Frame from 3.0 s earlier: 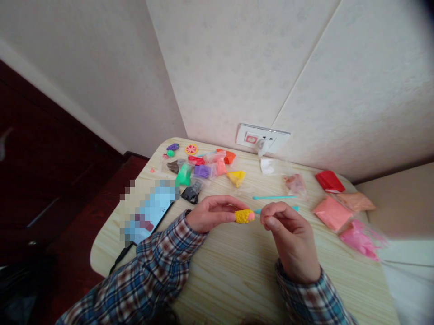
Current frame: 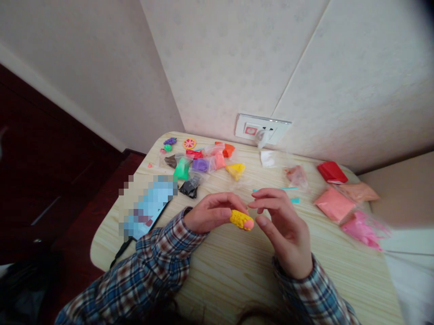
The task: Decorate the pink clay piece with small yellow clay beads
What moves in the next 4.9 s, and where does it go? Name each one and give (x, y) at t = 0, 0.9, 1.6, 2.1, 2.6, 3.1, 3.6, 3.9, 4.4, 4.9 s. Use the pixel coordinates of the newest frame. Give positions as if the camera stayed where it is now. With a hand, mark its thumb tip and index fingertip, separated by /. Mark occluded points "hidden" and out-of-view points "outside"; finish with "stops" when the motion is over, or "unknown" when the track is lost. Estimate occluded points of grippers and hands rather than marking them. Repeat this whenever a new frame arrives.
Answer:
pink clay piece covered in yellow beads: (241, 220) (247, 228) (245, 222) (246, 226) (247, 225) (247, 226) (245, 222) stops
small yellow clay bead: hidden hidden (265, 205) (267, 202) (269, 200) (271, 198) (272, 201) (272, 204) (274, 208) (271, 203)
left hand: (234, 211)/(242, 215) (241, 223)/(248, 225) (239, 219)/(245, 220) (238, 222)/(247, 221) (238, 221)/(248, 220) (240, 221)/(248, 223) (239, 217)/(246, 219) stops
right hand: (255, 215)/(248, 207) (254, 212)/(249, 216) (266, 200)/(261, 202) (254, 211)/(252, 214) (252, 213)/(249, 217) (271, 195)/(265, 198) (274, 195)/(269, 204) (273, 197)/(263, 208) (273, 207)/(263, 209) (270, 201)/(257, 207)

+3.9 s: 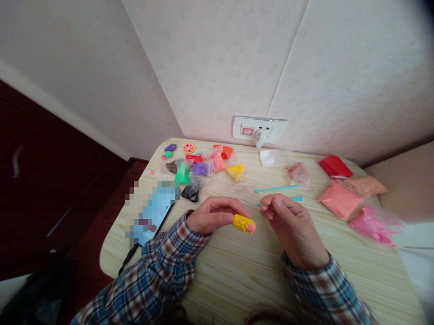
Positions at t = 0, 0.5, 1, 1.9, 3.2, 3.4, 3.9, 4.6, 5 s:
pink clay piece covered in yellow beads: (244, 223) (244, 223) (243, 223) (244, 222) (247, 215) (248, 214) stops
small yellow clay bead: (272, 204) (273, 208) (271, 203) hidden (265, 208) (264, 209) (261, 210) (257, 212) (257, 214)
left hand: (236, 219)/(245, 220) (236, 218)/(245, 219) (235, 219)/(244, 219) (235, 219)/(246, 218) (242, 219)/(248, 207) (242, 219)/(248, 207) (241, 215)/(247, 203) (240, 211)/(246, 202) (238, 207)/(245, 204)
right hand: (272, 197)/(264, 208) (271, 207)/(263, 209) (269, 201)/(257, 207) (262, 207)/(259, 211) (261, 208)/(264, 210) (268, 205)/(264, 212) (270, 208)/(268, 223) (260, 215)/(258, 215) (260, 215)/(259, 216)

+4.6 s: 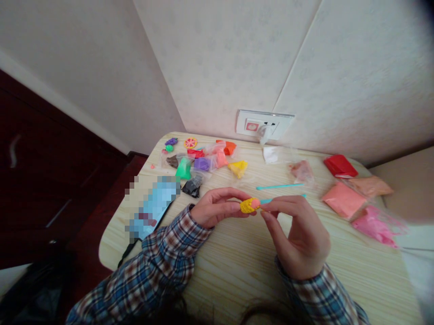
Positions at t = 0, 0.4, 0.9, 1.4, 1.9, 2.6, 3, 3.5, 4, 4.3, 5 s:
pink clay piece covered in yellow beads: (250, 206) (250, 207) (248, 207) (249, 207) (249, 208) (250, 209) (253, 222) (255, 231) (254, 232) (255, 231) (249, 224)
left hand: (243, 208)/(248, 199) (241, 203)/(247, 201) (243, 205)/(245, 202) (241, 203)/(244, 202) (243, 205)/(246, 204) (246, 208)/(245, 204) (244, 224)/(245, 215) (247, 232)/(249, 225) (246, 231)/(247, 224) (247, 230)/(249, 224) (238, 222)/(244, 218)
right hand: (263, 212)/(261, 212) (263, 212)/(262, 213) (259, 211)/(256, 209) (261, 210)/(259, 209) (262, 212)/(258, 212) (260, 207)/(259, 202) (259, 208)/(254, 205) (254, 212)/(253, 218) (253, 212)/(252, 218) (252, 211)/(253, 218) (265, 199)/(259, 204)

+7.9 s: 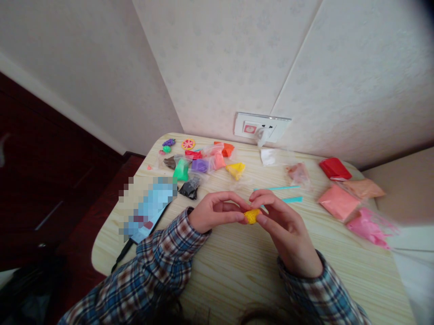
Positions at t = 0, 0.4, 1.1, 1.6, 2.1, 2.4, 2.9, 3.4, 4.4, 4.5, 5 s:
pink clay piece covered in yellow beads: (252, 216) (250, 217) (250, 217) (253, 228) (252, 229) (249, 227) (248, 229) (247, 226) (246, 221) stops
small yellow clay bead: hidden hidden hidden hidden hidden hidden (268, 202) (278, 200) (269, 202) (266, 200) hidden
left hand: (249, 221)/(247, 210) (248, 223)/(246, 210) (247, 223)/(245, 210) (244, 233)/(247, 220) (243, 234)/(245, 221) (241, 232)/(243, 220) (241, 233)/(242, 220) (239, 230)/(239, 219) (237, 225)/(238, 215) stops
right hand: (255, 214)/(252, 210) (257, 214)/(251, 210) (258, 213)/(251, 208) (250, 212)/(248, 213) (249, 212)/(250, 217) (250, 213)/(251, 220) (270, 198)/(263, 205) (280, 193)/(272, 208) (270, 202)/(264, 201) stops

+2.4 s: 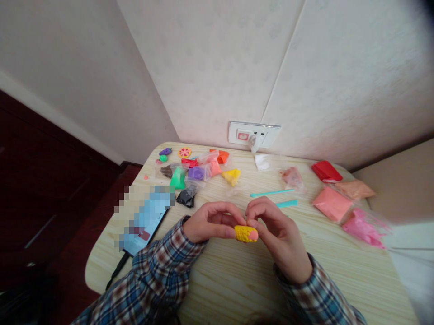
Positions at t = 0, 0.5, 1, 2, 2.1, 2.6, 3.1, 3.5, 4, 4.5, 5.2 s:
pink clay piece covered in yellow beads: (246, 234) (245, 235) (244, 232) (242, 228) (242, 228) (242, 227) (242, 223) stops
small yellow clay bead: hidden (263, 208) (273, 205) (264, 207) (261, 206) hidden hidden hidden hidden hidden hidden
left hand: (237, 239)/(240, 227) (237, 240)/(239, 226) (235, 237)/(236, 225) (233, 232)/(235, 222) (233, 232)/(235, 222) (233, 230)/(236, 220) (235, 228)/(237, 218) (238, 224)/(239, 215) stops
right hand: (246, 219)/(248, 226) (264, 203)/(259, 211) (274, 198)/(268, 214) (265, 207)/(260, 207) (263, 209)/(257, 205) (264, 207)/(258, 208) (274, 210)/(266, 220) (250, 225)/(246, 226) (245, 226)/(243, 224) (247, 219)/(243, 215) (247, 219)/(242, 217)

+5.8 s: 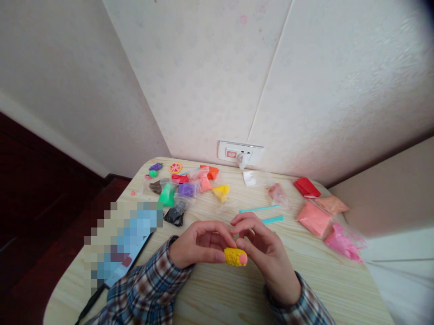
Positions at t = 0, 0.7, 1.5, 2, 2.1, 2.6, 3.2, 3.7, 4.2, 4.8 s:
pink clay piece covered in yellow beads: (235, 257) (235, 256) (230, 281) outside hidden hidden hidden hidden hidden hidden
left hand: (226, 265)/(229, 249) (226, 263)/(235, 245) (219, 292)/(229, 264) outside/(211, 294) unknown
right hand: (234, 239)/(231, 238) (238, 234)/(233, 238) (251, 240)/(245, 244) outside/(286, 297) unknown

